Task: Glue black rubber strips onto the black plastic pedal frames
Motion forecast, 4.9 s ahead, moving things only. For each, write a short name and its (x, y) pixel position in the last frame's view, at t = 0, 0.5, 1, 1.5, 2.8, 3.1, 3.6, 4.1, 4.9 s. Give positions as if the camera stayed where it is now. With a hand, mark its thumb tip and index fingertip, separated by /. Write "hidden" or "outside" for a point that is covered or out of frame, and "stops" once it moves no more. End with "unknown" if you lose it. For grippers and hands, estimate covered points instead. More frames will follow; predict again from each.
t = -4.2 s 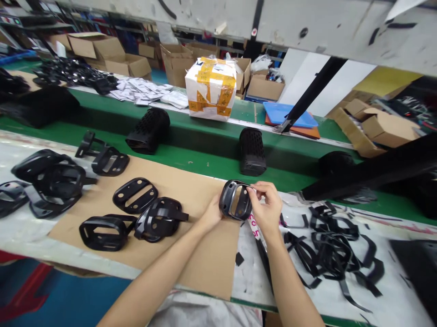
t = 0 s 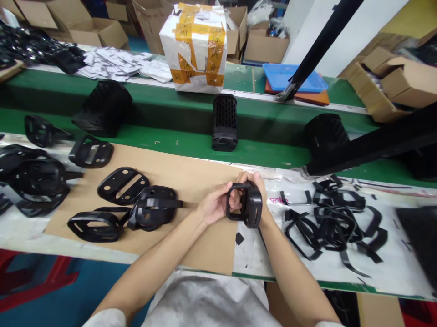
black plastic pedal frame: (251, 205) (261, 199) (269, 197) (270, 205) (235, 187) (238, 186) stops
hammer with cloth-wrapped head: hidden hidden hidden hidden (265, 234) (249, 231) (273, 234) (250, 229) (244, 230)
black rubber strip: (234, 191) (241, 188) (248, 185) (246, 190) (226, 179) (229, 181) stops
left hand: (233, 178)/(230, 195) (236, 180)/(240, 191) (245, 193)/(244, 201) (243, 198)/(239, 206) (217, 181)/(220, 167) (222, 184)/(224, 169) unknown

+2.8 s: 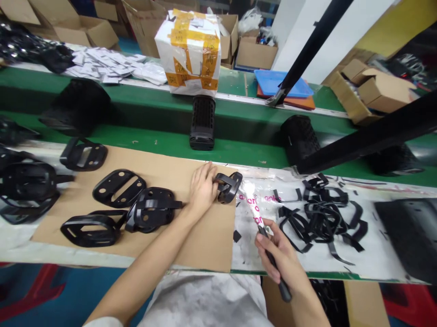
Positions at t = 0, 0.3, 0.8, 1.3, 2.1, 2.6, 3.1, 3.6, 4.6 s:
hammer with cloth-wrapped head: (261, 229) (247, 227) (269, 229) (248, 226) (242, 227) (257, 199) (255, 196) (254, 196) (245, 228)
black rubber strip: (223, 179) (225, 181) (226, 181) (227, 182) (226, 180) (215, 183) (221, 186) (226, 190) (225, 183)
right hand: (255, 230)/(255, 224) (248, 235)/(246, 224) (261, 232)/(256, 223) (247, 230)/(245, 218) (243, 230)/(239, 225) (238, 218)/(247, 210) (235, 212)/(241, 214) (241, 194)/(243, 201) (246, 240)/(249, 221)

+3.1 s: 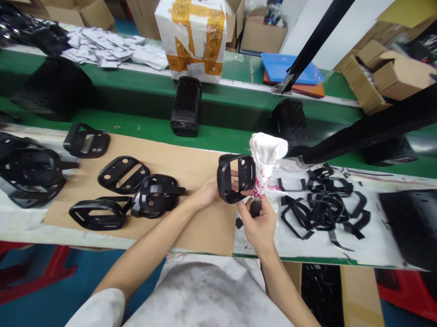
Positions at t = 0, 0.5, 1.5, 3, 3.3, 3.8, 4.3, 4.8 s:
black plastic pedal frame: (236, 177) (238, 180) (238, 178) (238, 177) (226, 171) (219, 175) (233, 189) (233, 189)
hammer with cloth-wrapped head: (260, 183) (259, 183) (248, 215) (255, 213) (255, 203) (257, 218) hidden hidden
black rubber strip: (225, 175) (230, 178) (228, 173) (229, 172) (213, 163) (207, 168) (213, 183) (212, 182)
right hand: (239, 199)/(244, 202) (246, 181)/(247, 189) (249, 227)/(251, 209) (251, 217)/(256, 199) (255, 210)/(254, 194) (231, 176)/(226, 172) stops

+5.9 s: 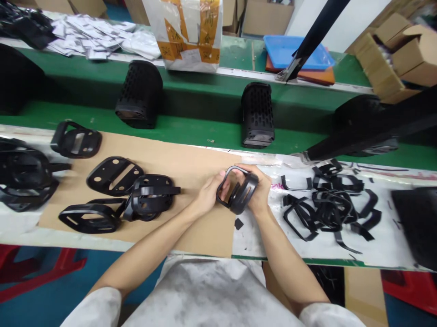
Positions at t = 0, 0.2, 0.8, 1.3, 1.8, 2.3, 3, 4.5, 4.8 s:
black plastic pedal frame: (242, 192) (246, 189) (239, 178) (225, 174) outside outside stops
black plastic pedal frame: (115, 176) (115, 176) (115, 176) (115, 176) (115, 176) (115, 176) (104, 143) (223, 164) (227, 167)
black rubber strip: (225, 179) (227, 177) (229, 161) (201, 157) hidden hidden hidden hidden hidden
black rubber strip: (296, 189) (296, 189) (296, 189) (296, 189) (296, 189) (296, 189) (292, 175) (212, 163) (215, 166)
left hand: (226, 168)/(226, 189) (223, 166)/(231, 184) (219, 164)/(221, 176) (170, 187)/(180, 188) outside outside (102, 137)/(91, 129) (217, 157)/(221, 157) (222, 156)/(223, 161)
right hand: (235, 170)/(233, 168) (244, 166)/(244, 164) (242, 164)/(245, 156) (226, 186)/(227, 178) (228, 177)/(227, 176) (228, 173)/(227, 175) (283, 178)/(284, 179) (230, 183)/(219, 180) (225, 187)/(217, 184)

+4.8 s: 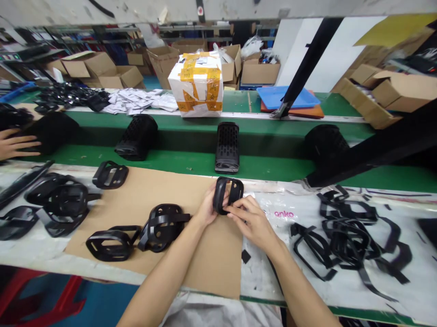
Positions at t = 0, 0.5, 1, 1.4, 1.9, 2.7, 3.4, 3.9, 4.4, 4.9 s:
black plastic pedal frame: (229, 195) (241, 203) (245, 203) (246, 206) (249, 212) (265, 199) (247, 204) (236, 200) stops
hammer with cloth-wrapped head: (272, 265) (272, 265) (272, 265) (272, 265) (272, 265) (272, 265) (272, 265) (272, 265) (270, 247) (250, 243)
black rubber strip: (219, 194) (243, 199) (246, 200) (233, 192) (231, 199) (243, 192) (236, 194) (224, 191) (226, 194) (228, 195)
left hand: (225, 185)/(227, 189) (237, 193)/(233, 194) (238, 191)/(238, 193) (234, 191)/(235, 198) (232, 192)/(233, 204) (239, 196)/(239, 200) (234, 208)/(234, 213) (224, 196)/(222, 201) (221, 197)/(222, 183) (221, 199)/(224, 184)
right hand: (229, 214)/(222, 211) (236, 213)/(248, 181) (237, 209)/(245, 184) (238, 213)/(246, 185) (245, 218)/(244, 185) (265, 205)/(266, 176) (234, 217)/(256, 184) (253, 223)/(259, 197) (268, 237)/(260, 236) (251, 250)/(255, 231)

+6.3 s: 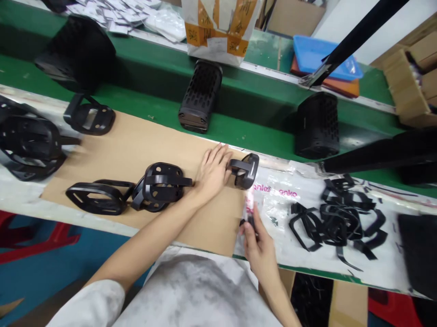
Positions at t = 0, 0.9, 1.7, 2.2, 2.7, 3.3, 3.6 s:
black plastic pedal frame: (248, 171) (240, 179) (253, 183) (251, 180) stops
hammer with cloth-wrapped head: (250, 216) (283, 189) (274, 187) (275, 181) (279, 199) (263, 218) (258, 223)
black rubber strip: (238, 164) (233, 156) (242, 175) (241, 171) stops
left hand: (225, 169)/(232, 154) (245, 174)/(233, 185) (234, 177)/(238, 169) (234, 174)/(239, 162) stops
right hand: (248, 223)/(254, 206) (248, 208)/(259, 198) (259, 187)/(258, 194) (258, 182)/(258, 190) (270, 212)/(262, 212) unknown

